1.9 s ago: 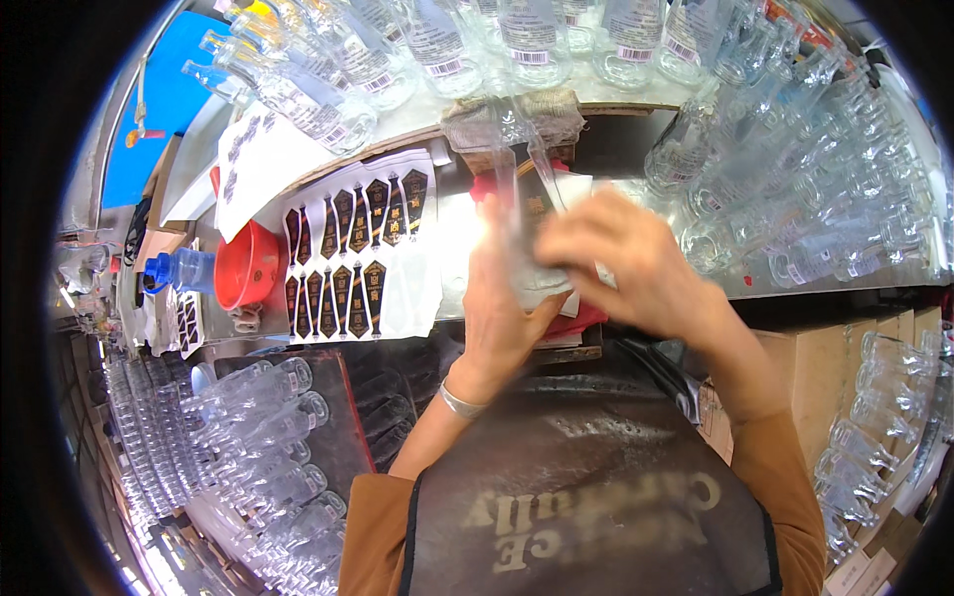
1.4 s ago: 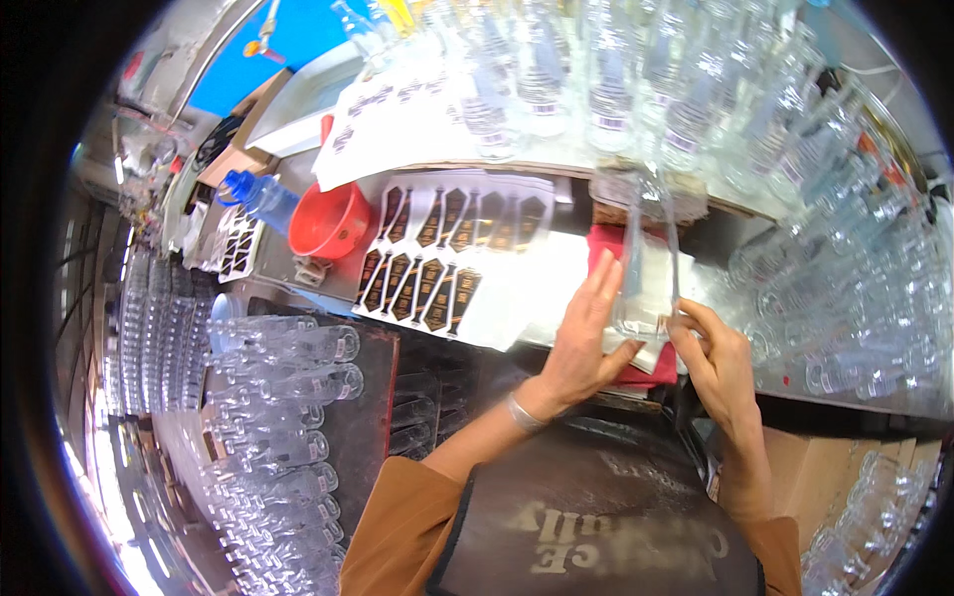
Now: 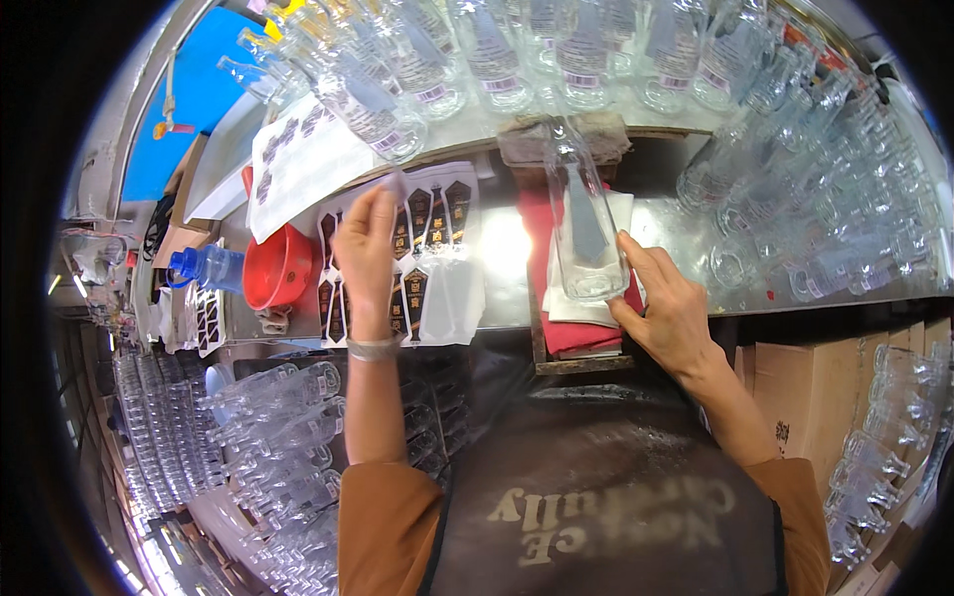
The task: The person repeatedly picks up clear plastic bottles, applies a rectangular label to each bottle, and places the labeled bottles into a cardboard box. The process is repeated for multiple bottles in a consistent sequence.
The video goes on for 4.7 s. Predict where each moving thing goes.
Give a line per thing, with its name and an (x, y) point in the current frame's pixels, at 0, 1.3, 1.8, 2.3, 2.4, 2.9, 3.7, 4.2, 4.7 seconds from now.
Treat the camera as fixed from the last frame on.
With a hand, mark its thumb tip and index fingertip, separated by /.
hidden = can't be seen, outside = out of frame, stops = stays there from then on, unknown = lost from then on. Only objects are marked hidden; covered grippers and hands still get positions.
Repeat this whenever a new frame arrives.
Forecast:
black squeegee card: (644, 355) (657, 336) (649, 287) (638, 293) (639, 293) (641, 290) (626, 200) (594, 153) (658, 137)
clear barcode label: (386, 191) (580, 229) (588, 224) (584, 225) (584, 224) (588, 225) stops
left hand: (386, 194)/(391, 180) (558, 249)/(549, 197) (570, 238)/(570, 187) (578, 243)/(571, 189) (581, 243)/(574, 188) (586, 238)/(574, 185) (586, 238)/(573, 186) (590, 305)/(529, 201) (590, 300)/(563, 219)
right hand: (619, 297)/(623, 233) (627, 258)/(622, 222) (608, 206)/(599, 196) (593, 221)/(602, 200) (595, 221)/(602, 199) (596, 219)/(604, 195) (630, 197)/(626, 160) (605, 144)/(584, 104) (664, 123)/(653, 100)

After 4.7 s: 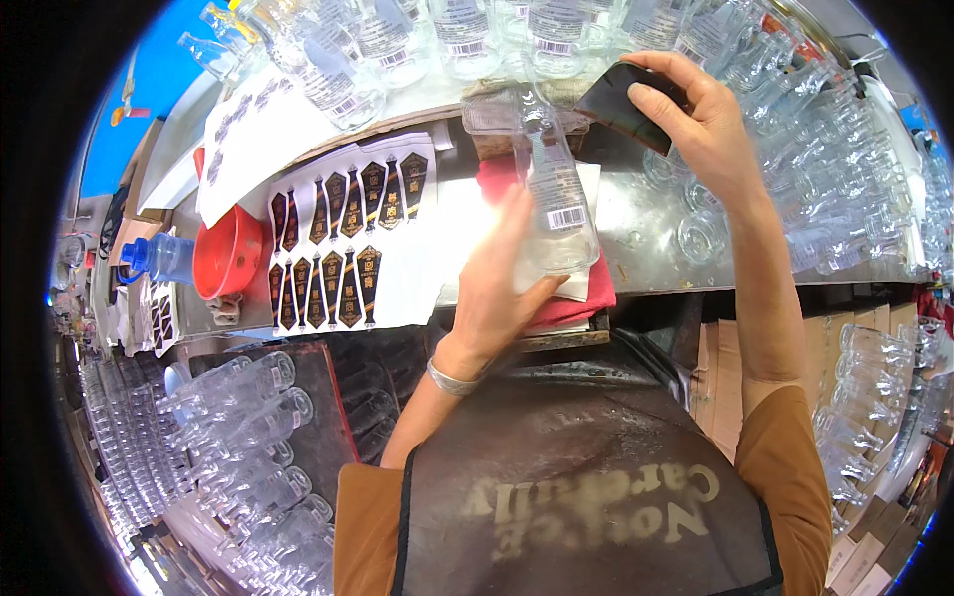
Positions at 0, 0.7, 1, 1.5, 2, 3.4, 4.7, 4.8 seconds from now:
clear glass bottle: (555, 182) (554, 190) (546, 175) (539, 182) (530, 184) (828, 436) hidden hidden
clear glass bottle: hidden hidden hidden hidden hidden hidden (661, 220) (633, 219)
black squeegee card: (629, 104) (509, 152) (520, 267) (572, 118) (584, 235) (827, 464) (798, 385) (777, 355)
clear barcode label: (559, 195) (563, 207) (552, 180) (543, 197) (528, 201) (825, 433) hidden hidden
left hand: (553, 275)/(525, 188) (561, 274)/(475, 179) (555, 275)/(459, 192) (545, 276)/(479, 186) (526, 276)/(500, 201) (678, 224)/(668, 145) (606, 164)/(572, 109) (584, 164)/(550, 114)
right hand: (636, 91)/(625, 68) (532, 141)/(518, 124) (544, 286)/(547, 268) (573, 140)/(564, 115) (612, 253)/(604, 234) (839, 432)/(852, 427) (815, 374)/(827, 360) (780, 350)/(792, 332)

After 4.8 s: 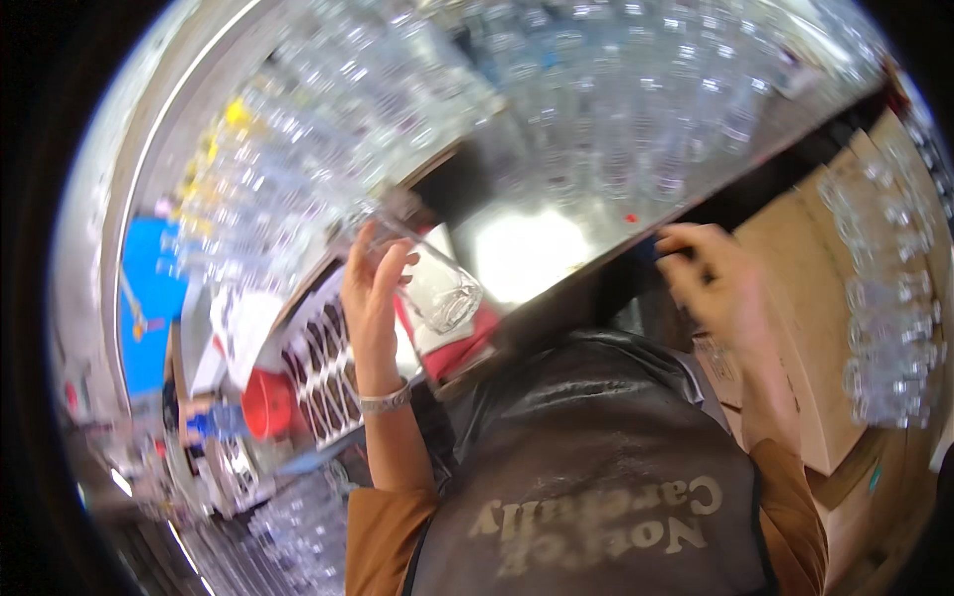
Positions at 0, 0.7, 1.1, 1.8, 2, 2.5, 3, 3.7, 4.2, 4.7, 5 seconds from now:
clear glass bottle: (422, 273) (348, 300) (332, 288) (332, 288) (332, 288) (401, 276) stops
black squeegee card: (689, 276) (495, 344) (542, 325) (498, 304) (485, 297) (451, 281) (489, 314) (496, 316) stops
black and gold tie-shaped label: (347, 390) (347, 390) (347, 390) (402, 347) (421, 333) (453, 286) (456, 299) (454, 298) (456, 296) (447, 286) (440, 283)
left hand: (396, 250)/(376, 225) (453, 338)/(387, 295) (405, 392)/(361, 374) (299, 398)/(325, 344) (309, 397)/(346, 325) (423, 297)/(373, 272) (406, 282)/(374, 247) (398, 283)/(365, 253) (405, 281)/(372, 250) (392, 298)/(375, 274) (409, 307)/(381, 275)
right hand: (689, 269)/(691, 242) (439, 311)/(429, 269) (493, 293)/(486, 267) (381, 335)/(359, 314) (392, 317)/(376, 313) (390, 260)/(401, 245) (429, 293)/(421, 249) (436, 296)/(432, 258) (433, 297)/(431, 259) (437, 279)/(435, 263) (431, 284)/(432, 265)

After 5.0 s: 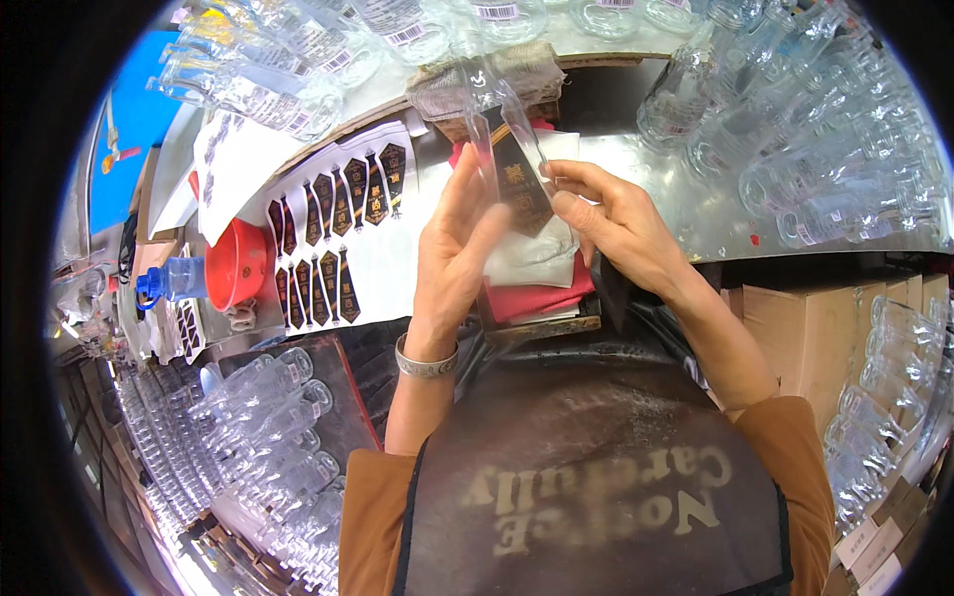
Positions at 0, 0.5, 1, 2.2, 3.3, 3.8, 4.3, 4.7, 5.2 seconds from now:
black squeegee card: (614, 283) (606, 284) (617, 257) (522, 130) (605, 125) (578, 177) (581, 183) (578, 96) (513, 61)
black and gold tie-shaped label: (517, 182) (513, 175) (515, 176) (540, 183) (526, 194) (522, 193) (530, 192) (533, 188) (535, 186)
left hand: (504, 210)/(472, 148) (513, 214)/(473, 150) (517, 211)/(476, 146) (546, 264)/(453, 168) (490, 100)/(492, 126) (466, 94)/(514, 116) (470, 106)/(517, 115) (479, 111)/(511, 113) (484, 109)/(518, 107)
right hand: (555, 199)/(548, 169) (546, 202)/(547, 168) (594, 154)/(572, 161) (520, 156)/(506, 136) (606, 83)/(580, 82) (506, 96)/(521, 134) (501, 106)/(522, 133) (575, 76)/(563, 54) (520, 51)/(493, 24)

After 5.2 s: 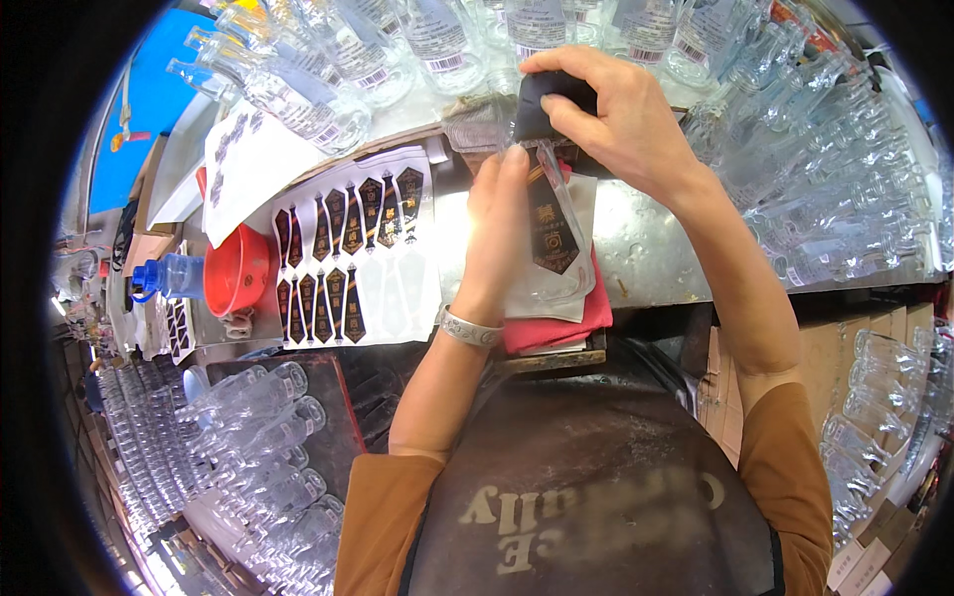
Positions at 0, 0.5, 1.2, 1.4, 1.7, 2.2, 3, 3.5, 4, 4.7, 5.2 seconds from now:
black squeegee card: (549, 104) (553, 158) (557, 245) (558, 185) (610, 341) (638, 336) (657, 308) (659, 317) (624, 347) (621, 346) (637, 333)
clear barcode label: hidden hidden hidden hidden hidden hidden (285, 125) (279, 150) (329, 213) (547, 224) (541, 224)
left hand: (513, 147)/(541, 146) (439, 177)/(468, 161) (489, 237)/(466, 184) (533, 298)/(473, 201) (550, 292)/(491, 202) (560, 292)/(508, 212) (329, 136)/(304, 129) (317, 184)/(280, 151) (318, 217)/(325, 214) (538, 272)/(541, 244) (538, 242)/(521, 185)
right hand: (557, 96)/(534, 66) (535, 237)/(524, 224) (572, 233)/(560, 217) (576, 199)/(566, 175) (613, 323)/(596, 305) (594, 263)/(588, 237) (639, 235)/(640, 214) (647, 243)/(643, 220) (585, 294)/(591, 229) (575, 289)/(577, 239) (587, 282)/(586, 226)

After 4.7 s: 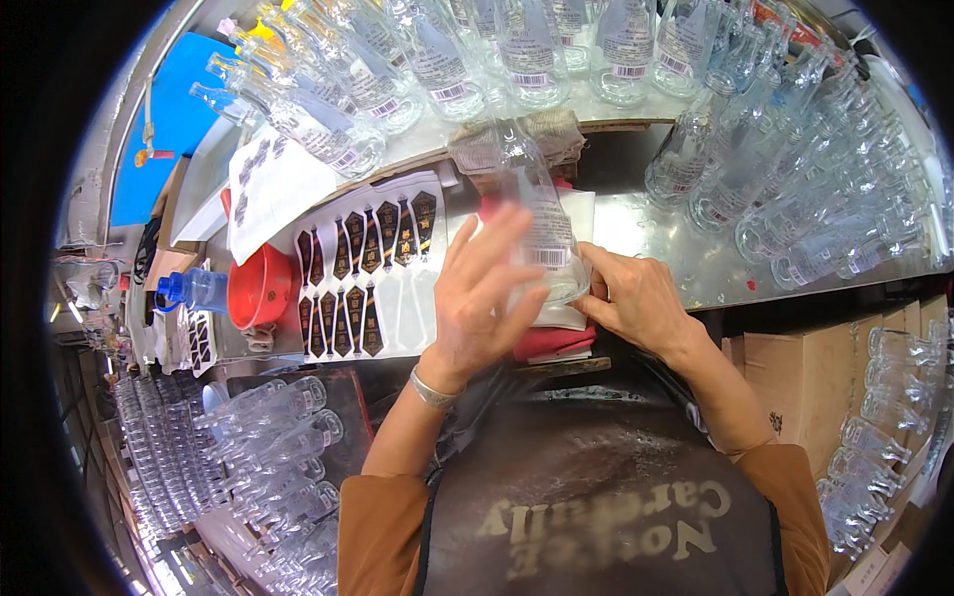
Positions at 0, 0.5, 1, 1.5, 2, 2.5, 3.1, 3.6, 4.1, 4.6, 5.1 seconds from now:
black squeegee card: (626, 353) (640, 338) (610, 297) (609, 300) (602, 301) (614, 226) (565, 254) (501, 179) (510, 279) (563, 222) (555, 168)
left hand: (541, 282)/(542, 255) (541, 254)/(523, 201) (546, 244)/(523, 191) (523, 247)/(517, 199) (531, 249)/(520, 198) (532, 250)/(521, 200) (554, 311)/(499, 217) (565, 301)/(476, 222) (554, 308)/(458, 232) (539, 308)/(469, 231) (545, 307)/(471, 231)
right hand: (580, 300)/(580, 252) (589, 291)/(587, 239) (564, 226)/(560, 208) (564, 227)/(562, 210) (560, 234)/(560, 209) (624, 208)/(609, 195) (585, 297)/(566, 283) (523, 191)/(520, 175) (526, 253)/(529, 235) (588, 243)/(577, 218) (567, 163)/(564, 129)

